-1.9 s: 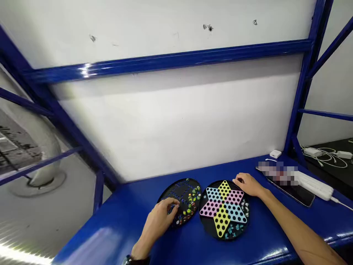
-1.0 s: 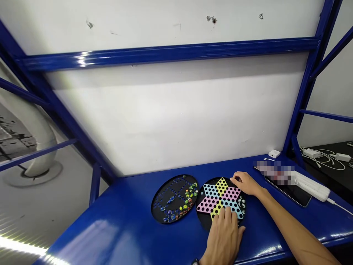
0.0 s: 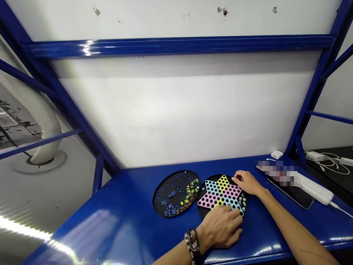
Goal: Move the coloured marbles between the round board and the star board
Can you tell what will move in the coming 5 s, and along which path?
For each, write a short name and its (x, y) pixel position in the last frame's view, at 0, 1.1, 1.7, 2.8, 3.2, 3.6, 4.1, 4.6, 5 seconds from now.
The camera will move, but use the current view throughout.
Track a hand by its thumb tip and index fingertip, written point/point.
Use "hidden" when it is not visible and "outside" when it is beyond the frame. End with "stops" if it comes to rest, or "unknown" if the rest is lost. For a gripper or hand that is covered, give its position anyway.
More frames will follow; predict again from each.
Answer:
left hand: (241, 232)/(237, 227) (235, 221)/(230, 226) (236, 223)/(228, 228) (227, 229)/(225, 225) (230, 231)/(227, 226) (228, 226)/(228, 225) (229, 227)/(228, 226) unknown

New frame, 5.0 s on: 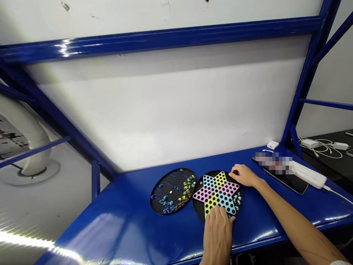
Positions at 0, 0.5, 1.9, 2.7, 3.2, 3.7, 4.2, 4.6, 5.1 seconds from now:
left hand: (228, 216)/(225, 219) (228, 217)/(225, 219) (229, 216)/(227, 218) (175, 186)/(178, 185) (239, 204)/(244, 196) (242, 201)/(240, 194) (243, 199)/(240, 196) (242, 201)/(241, 201) (241, 202)/(242, 203)

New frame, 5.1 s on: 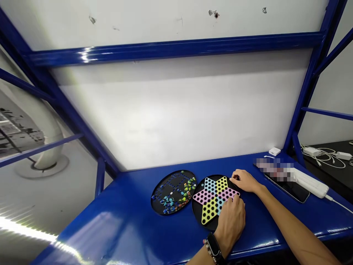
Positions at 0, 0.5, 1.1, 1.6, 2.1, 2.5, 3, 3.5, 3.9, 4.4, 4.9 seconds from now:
star-shaped Chinese checkers board: (216, 196) (216, 196) (216, 196) (216, 195) (219, 197) (219, 196) (219, 196) (220, 192) (221, 193) (220, 192) (221, 190)
left hand: (241, 208)/(242, 209) (232, 193)/(233, 206) (182, 183)/(180, 189) (244, 212)/(241, 206) (245, 211)/(243, 216) (240, 204)/(236, 216) (183, 183)/(180, 191) (211, 206)/(207, 186) (210, 207)/(207, 186) (185, 188)/(189, 180) (181, 208)/(183, 203)
right hand: (231, 178)/(234, 182) (231, 178)/(233, 182) (231, 179)/(233, 182) (231, 179)/(233, 182) (231, 179)/(233, 182) (228, 182)/(232, 182) (229, 178)/(232, 180) (233, 173)/(231, 174) stops

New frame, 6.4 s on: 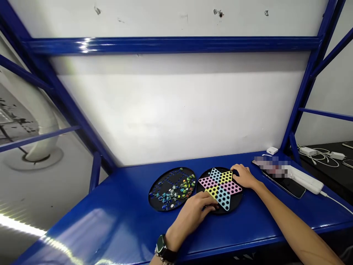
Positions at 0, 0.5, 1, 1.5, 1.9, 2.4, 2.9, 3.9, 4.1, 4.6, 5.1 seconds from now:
small bunch of red marbles: hidden hidden (190, 189) (189, 192) (185, 194) (184, 194) (215, 206) stops
left hand: (216, 206)/(220, 207) (188, 195)/(192, 186) (191, 192)/(193, 187) (192, 194)/(192, 194) (188, 197)/(188, 198) (187, 197)/(187, 199) (219, 206)/(221, 204) (169, 195)/(170, 185) (157, 187)/(161, 183) (158, 203)/(166, 193) (172, 199)/(173, 192)

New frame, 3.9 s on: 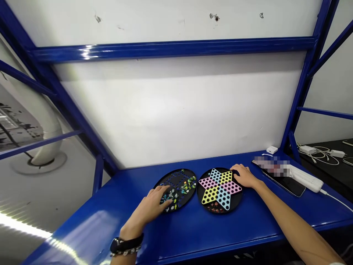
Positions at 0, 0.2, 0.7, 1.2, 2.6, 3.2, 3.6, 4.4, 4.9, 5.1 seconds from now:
bunch of light blue marbles: (166, 199) (166, 199) (166, 199) (169, 198) (196, 188) (198, 189) (200, 194) stops
left hand: (171, 196)/(172, 186) (159, 188)/(162, 185) (160, 204)/(167, 194) (174, 199)/(175, 193) (198, 187)/(198, 186) (199, 190)/(199, 188) (156, 188)/(161, 184) (167, 185)/(170, 180) (187, 183)/(186, 184) (190, 181)/(190, 182)

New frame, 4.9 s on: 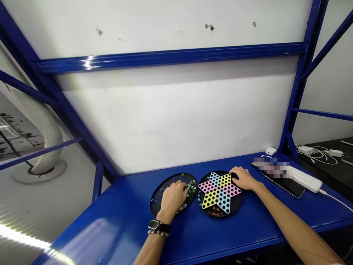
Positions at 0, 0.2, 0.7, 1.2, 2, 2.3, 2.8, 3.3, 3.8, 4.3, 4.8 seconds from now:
bunch of yellow marbles: hidden hidden hidden hidden hidden hidden (174, 213) (177, 209) (179, 199) (186, 203) (187, 197)
left hand: (187, 188)/(187, 188) (191, 186)/(190, 186) (185, 186)/(192, 180) (200, 202)/(205, 189) (190, 197)/(195, 189) (176, 188)/(182, 184) (176, 191)/(182, 191) (176, 211)/(180, 206) (181, 199)/(181, 201) (188, 203)/(190, 204) (191, 199)/(192, 199)

